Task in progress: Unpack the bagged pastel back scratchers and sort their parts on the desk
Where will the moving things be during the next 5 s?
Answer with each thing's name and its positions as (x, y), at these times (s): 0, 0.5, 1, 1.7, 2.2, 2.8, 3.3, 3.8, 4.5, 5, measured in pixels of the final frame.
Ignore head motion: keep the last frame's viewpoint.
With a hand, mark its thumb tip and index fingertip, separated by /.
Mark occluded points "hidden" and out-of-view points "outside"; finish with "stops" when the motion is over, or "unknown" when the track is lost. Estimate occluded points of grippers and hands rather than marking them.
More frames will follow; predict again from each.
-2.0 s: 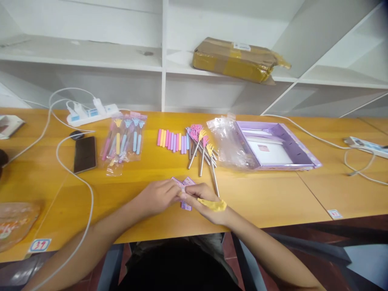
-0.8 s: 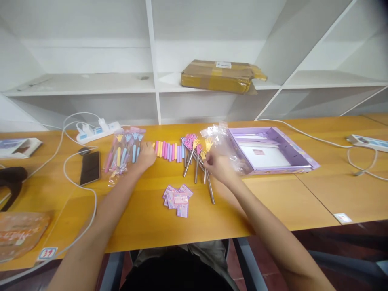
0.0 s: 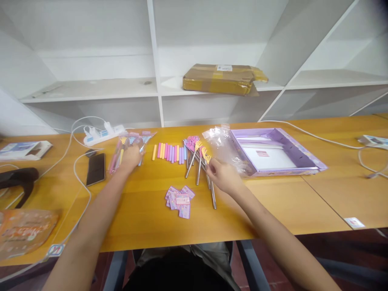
blue back scratcher: (156, 166) (172, 180) (155, 202) (153, 205) (151, 203) (152, 205) (152, 204) (151, 203) (173, 187) (171, 191)
blue handle grip: hidden hidden (139, 217) (137, 218) (135, 215) (135, 217) (136, 216) (135, 215) (166, 197) (163, 199)
clear plastic sleeve: (157, 165) (175, 178) (158, 200) (156, 201) (154, 201) (155, 200) (156, 199) (155, 200) (175, 170) (246, 132)
pink paper label: hidden (197, 166) (182, 179) (180, 181) (180, 183) (180, 182) (181, 185) (187, 178) (183, 195) hidden
right hand: (209, 166)/(211, 171) (189, 168)/(190, 170) (188, 178)/(188, 169) (186, 181)/(187, 178) (193, 172)/(194, 176) (190, 180)/(188, 182) (188, 180)/(186, 182) (192, 174)/(192, 178) (198, 153)/(197, 158) (246, 109)/(247, 116)

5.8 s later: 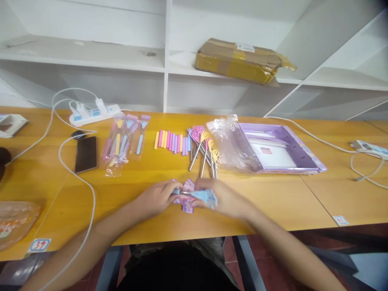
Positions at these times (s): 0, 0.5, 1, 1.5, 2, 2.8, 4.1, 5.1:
blue back scratcher: (191, 195) (203, 208) (214, 213) (266, 189) (203, 153) stops
blue back scratcher: (141, 137) (141, 137) (141, 137) (141, 137) (141, 137) (134, 136) (161, 206) (162, 205)
blue handle grip: (175, 192) (180, 194) (185, 196) (134, 152) (142, 147) (154, 140) stops
blue handle grip: (139, 144) (139, 144) (139, 144) hidden hidden hidden (140, 222) (142, 220)
clear plastic sleeve: (141, 137) (141, 137) (141, 137) (141, 137) (138, 136) (133, 136) (163, 204) (163, 207)
left hand: (180, 194)/(183, 191) (185, 200)/(188, 192) (186, 196)/(186, 195) (138, 154)/(139, 154) (153, 136)/(150, 131) (139, 138)/(135, 129) (181, 196)/(181, 176) (185, 202)/(185, 194)
right hand: (194, 199)/(200, 195) (192, 195)/(198, 212) (199, 199)/(205, 217) (245, 180)/(243, 194) (203, 147)/(201, 147) (211, 159)/(218, 167) (199, 172)/(202, 168) (194, 177)/(191, 179)

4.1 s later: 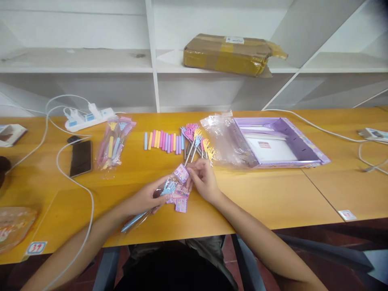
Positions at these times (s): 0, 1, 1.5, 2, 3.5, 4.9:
blue back scratcher: (150, 207) (150, 206) (176, 183) (177, 178) (250, 158) (193, 153)
blue handle grip: (132, 223) (132, 221) (162, 194) (166, 186) hidden (145, 137)
clear plastic sleeve: (153, 205) (151, 208) (204, 156) (239, 102) (224, 132) hidden
left hand: (171, 196)/(173, 175) (174, 202)/(176, 194) (173, 202)/(173, 202) (165, 187)/(159, 199) unknown
right hand: (189, 170)/(193, 167) (181, 177)/(180, 178) (206, 146)/(208, 152) (237, 102)/(239, 110) (230, 152)/(238, 164) (214, 150)/(218, 159)

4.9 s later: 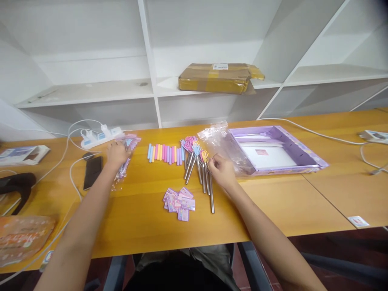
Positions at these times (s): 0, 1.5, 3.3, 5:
blue back scratcher: (125, 158) (150, 219) (168, 191) (207, 163)
blue handle grip: hidden (134, 236) (159, 199) hidden
clear plastic sleeve: (125, 158) (150, 220) (236, 109) (216, 144)
left hand: (130, 149)/(121, 144) (175, 202)/(178, 190) (171, 202)/(169, 207) (137, 155)/(138, 151)
right hand: (210, 159)/(215, 168) (187, 183)/(187, 178) (239, 114)/(238, 116) (205, 162)/(217, 169)

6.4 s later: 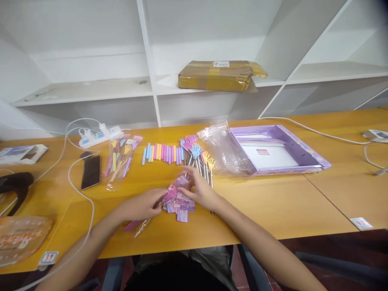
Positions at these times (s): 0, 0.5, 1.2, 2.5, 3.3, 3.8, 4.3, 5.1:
pink back scratcher: (153, 207) (148, 216) (144, 212) (150, 172) (169, 183) (168, 177) (190, 205) (229, 203)
pink handle grip: (133, 224) (132, 233) (131, 228) (129, 182) (157, 193) (157, 188) (149, 188) (137, 188)
clear plastic sleeve: (158, 205) (152, 217) (149, 210) (161, 151) (211, 144) (222, 143) (209, 149) hidden
left hand: (162, 207)/(166, 204) (172, 205)/(177, 188) (168, 198)/(170, 191) (161, 210)/(170, 191) (161, 196)/(160, 207) (162, 191)/(164, 199) (168, 205)/(169, 208) (138, 188)/(136, 191)
right hand: (179, 190)/(181, 169) (190, 181)/(185, 183) (180, 196)/(178, 182) (183, 126)/(172, 128) unknown

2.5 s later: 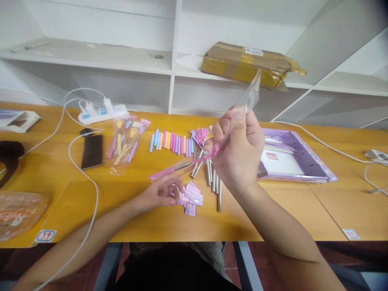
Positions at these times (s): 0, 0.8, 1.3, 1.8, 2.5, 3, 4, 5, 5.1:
pink back scratcher: (185, 164) (189, 177) (184, 170) (209, 203) (256, 207) (221, 156) (202, 152) (204, 146) (204, 146)
bagged purple back scratcher: (136, 143) (136, 143) (136, 143) (136, 143) (136, 143) (136, 141) (134, 138) (157, 199) (155, 202)
pink handle grip: (161, 174) (174, 185) (171, 179) (161, 178) (147, 177) (148, 164) (149, 143) stops
clear plastic sleeve: (221, 141) (237, 140) (240, 140) (237, 145) hidden hidden hidden hidden hidden
left hand: (176, 204)/(184, 184) (175, 189)/(171, 199) (174, 183)/(173, 191) (178, 198)/(178, 200) (147, 177)/(142, 178) (146, 133)/(144, 131) (143, 134)/(143, 131) (180, 192)/(181, 171) (177, 188)/(178, 173)

